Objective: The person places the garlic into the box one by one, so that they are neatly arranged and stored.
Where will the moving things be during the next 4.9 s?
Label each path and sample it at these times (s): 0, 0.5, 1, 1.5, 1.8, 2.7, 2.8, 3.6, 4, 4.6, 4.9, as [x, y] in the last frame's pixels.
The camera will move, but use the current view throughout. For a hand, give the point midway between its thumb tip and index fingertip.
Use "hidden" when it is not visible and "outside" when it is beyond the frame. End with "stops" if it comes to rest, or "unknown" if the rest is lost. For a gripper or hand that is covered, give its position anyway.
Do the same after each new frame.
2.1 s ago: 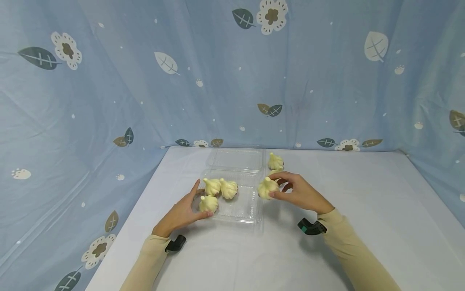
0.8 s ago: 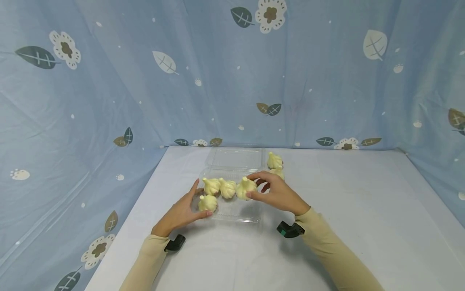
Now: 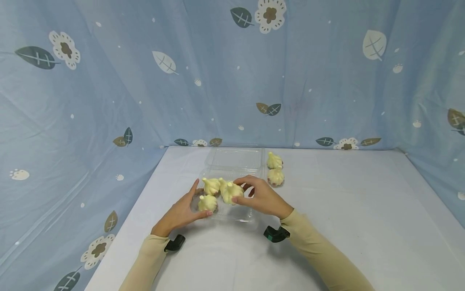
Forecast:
pale yellow garlic bulb: [232, 193] [228, 197] [227, 199] [227, 201] stops
right hand: [230, 194] [226, 197] [224, 200] [224, 200] [224, 201] [223, 202] [223, 202] [224, 203] stops

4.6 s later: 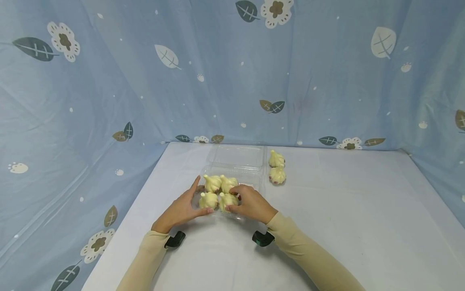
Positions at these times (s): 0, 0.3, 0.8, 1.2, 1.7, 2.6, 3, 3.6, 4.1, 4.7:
right hand: [225, 204] [225, 205] [225, 206] [225, 206] [224, 206] [235, 185] [246, 174] [268, 158] [278, 155] [283, 156]

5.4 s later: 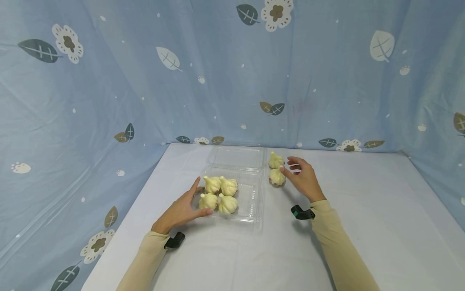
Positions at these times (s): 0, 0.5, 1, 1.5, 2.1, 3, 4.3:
right hand: [284, 163] [282, 168] [280, 172] [279, 175] [278, 176] [280, 175] [279, 171]

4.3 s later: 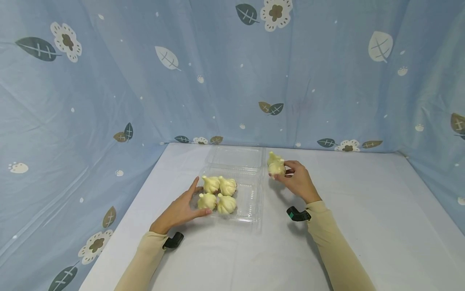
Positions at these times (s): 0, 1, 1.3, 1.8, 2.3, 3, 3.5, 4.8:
pale yellow garlic bulb: [277, 168] [273, 165] [271, 164] [269, 165] [266, 166] [260, 168] [256, 171] [250, 173]
right hand: [278, 171] [273, 167] [272, 166] [269, 166] [267, 166] [261, 170] [257, 172] [252, 176]

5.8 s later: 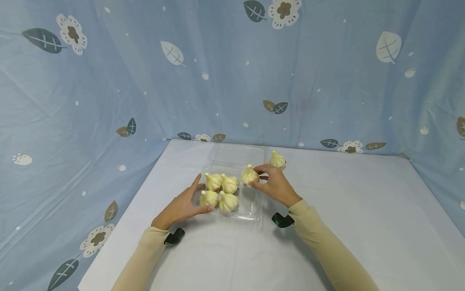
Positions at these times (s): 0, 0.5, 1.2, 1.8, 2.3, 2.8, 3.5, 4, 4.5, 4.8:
pale yellow garlic bulb: [249, 176] [249, 179] [248, 183] [247, 186] stops
right hand: [250, 179] [248, 181] [247, 185] [247, 187] [246, 189] [246, 189] [249, 180] [260, 165] [274, 154] [277, 152]

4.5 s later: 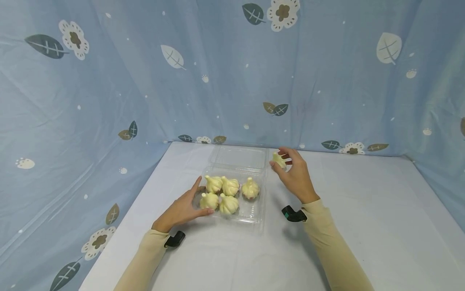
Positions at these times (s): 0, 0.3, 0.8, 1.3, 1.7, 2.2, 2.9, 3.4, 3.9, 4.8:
right hand: [274, 156] [277, 154] [283, 153] [285, 155] [285, 158] [284, 160] [282, 162] stops

